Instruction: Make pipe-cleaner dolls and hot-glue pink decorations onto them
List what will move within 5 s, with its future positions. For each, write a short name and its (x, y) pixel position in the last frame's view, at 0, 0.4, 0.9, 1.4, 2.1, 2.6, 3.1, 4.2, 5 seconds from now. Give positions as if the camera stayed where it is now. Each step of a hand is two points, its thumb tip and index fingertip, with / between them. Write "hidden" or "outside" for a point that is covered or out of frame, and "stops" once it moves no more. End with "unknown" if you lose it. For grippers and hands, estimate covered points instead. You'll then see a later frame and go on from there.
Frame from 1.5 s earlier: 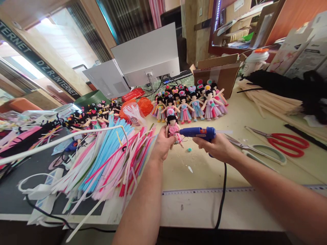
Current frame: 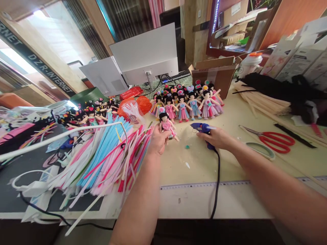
pipe-cleaner doll in pink dress: (167, 126) (166, 126) (167, 126) (173, 129) (181, 130) stops
small teal flower decoration: (187, 147) (187, 147) (185, 143) (184, 138) (183, 134) (183, 134) stops
left hand: (172, 133)/(168, 125) (172, 132)/(167, 125) (173, 133)/(169, 124) (179, 136)/(176, 128) (187, 139)/(181, 129) (187, 139)/(182, 128) (189, 138)/(183, 129) stops
right hand: (197, 134)/(203, 136) (199, 151)/(198, 155) (189, 146)/(188, 148) (184, 138)/(186, 137) (185, 134)/(183, 135) (186, 135)/(185, 134) (186, 134)/(187, 134) (185, 134)/(184, 134) (185, 132)/(186, 123)

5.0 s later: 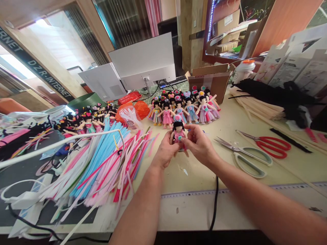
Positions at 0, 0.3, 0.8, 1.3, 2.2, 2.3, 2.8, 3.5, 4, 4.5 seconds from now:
pipe-cleaner doll in pink dress: (179, 135) (180, 135) (180, 135) (176, 134) (175, 135) (175, 135) (175, 136) (175, 137) (172, 136) (170, 136)
left hand: (187, 142)/(180, 134) (188, 143)/(181, 132) (187, 144)/(182, 133) (184, 141)/(178, 133) (180, 137)/(177, 133) (180, 138)/(177, 133) (180, 138)/(176, 134) (181, 136)/(177, 135) (177, 134)/(174, 133) (176, 134)/(171, 133)
right hand: (182, 138)/(184, 130) (182, 138)/(185, 127) (182, 137)/(185, 126) (186, 133)/(185, 127) (182, 135)/(181, 133) (182, 135)/(181, 133) (181, 136)/(180, 133) stops

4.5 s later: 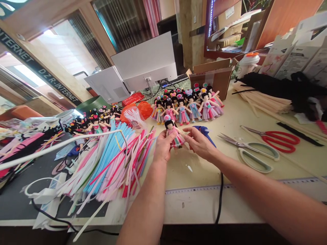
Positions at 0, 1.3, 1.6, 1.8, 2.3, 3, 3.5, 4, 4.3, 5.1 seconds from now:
pipe-cleaner doll in pink dress: (173, 133) (182, 134) (183, 135) (179, 134) (171, 132) (167, 132) (176, 119) stops
small teal flower decoration: hidden hidden hidden (179, 135) (172, 134) (168, 133) (176, 120) stops
left hand: (179, 131)/(174, 131) (181, 131)/(181, 131) (182, 132)/(181, 133) (178, 130)/(177, 132) (170, 129)/(168, 131) (167, 127)/(166, 129) (174, 115)/(172, 117) (174, 113)/(172, 115) (171, 115)/(168, 116) (164, 150)/(166, 155)
right hand: (183, 135)/(183, 132) (182, 136)/(184, 130) (183, 136)/(183, 130) (185, 133)/(184, 130) (182, 139)/(181, 134) (181, 147)/(182, 150) (181, 153)/(180, 157) stops

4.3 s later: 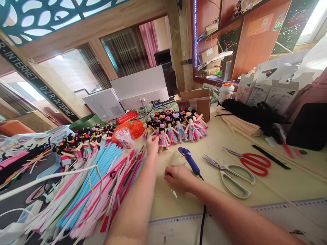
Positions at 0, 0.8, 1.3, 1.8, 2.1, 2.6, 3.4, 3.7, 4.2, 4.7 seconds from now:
blue hot glue gun: (188, 156) (188, 156) (188, 156) (188, 156) (188, 156) (188, 155) (196, 150) (197, 155) stops
left hand: (160, 136)/(158, 137) (150, 175)/(153, 179) (138, 204)/(142, 196) (129, 201)/(134, 198) (130, 195)/(133, 199) (131, 196)/(133, 201) (129, 195)/(130, 198) (129, 194)/(130, 196) (124, 196)/(128, 193) (126, 194)/(127, 192)
right hand: (167, 177)/(167, 180) (168, 177)/(168, 180) (169, 178)/(169, 180) (172, 194)/(171, 194) (195, 160)/(197, 158) (189, 160)/(190, 153) (196, 159)/(199, 156) (203, 152)/(204, 156) (217, 149)/(221, 154) (272, 187)/(277, 192)

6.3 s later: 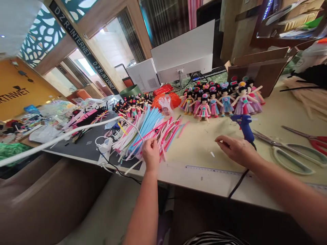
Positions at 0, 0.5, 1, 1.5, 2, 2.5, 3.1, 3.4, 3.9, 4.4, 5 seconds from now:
left hand: (154, 142)/(156, 140) (157, 138)/(156, 135) (160, 140)/(161, 140) (157, 137)/(158, 138) (159, 136)/(158, 136) (153, 135)/(155, 133) (163, 133)/(164, 135) (170, 140)/(168, 143) (170, 142)/(170, 144) (170, 144)/(170, 145) (152, 135)/(153, 136)

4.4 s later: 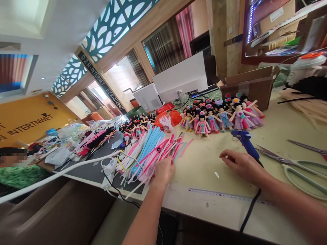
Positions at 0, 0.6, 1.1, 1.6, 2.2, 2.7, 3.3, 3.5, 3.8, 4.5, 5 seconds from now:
hot-pink pipe cleaner: hidden hidden hidden hidden hidden hidden (166, 150) (172, 154) (215, 160) (228, 151) (239, 138)
left hand: (172, 163)/(172, 164) (154, 154)/(155, 155) (156, 152)/(158, 152) (154, 158)/(155, 155) (151, 161)/(152, 158) (154, 158)/(157, 156) (162, 159)/(163, 152) (173, 166)/(173, 156) (205, 185)/(209, 175) (208, 191)/(209, 194) (210, 176)/(213, 178)
right hand: (222, 158)/(220, 160) (222, 158)/(219, 160) (223, 157)/(220, 159) (223, 159)/(221, 159) (223, 159)/(221, 160) (223, 159)/(221, 160) (223, 159)/(221, 160) (222, 159)/(221, 161) (217, 159)/(212, 157) (222, 154)/(218, 159) (209, 170)/(202, 168)

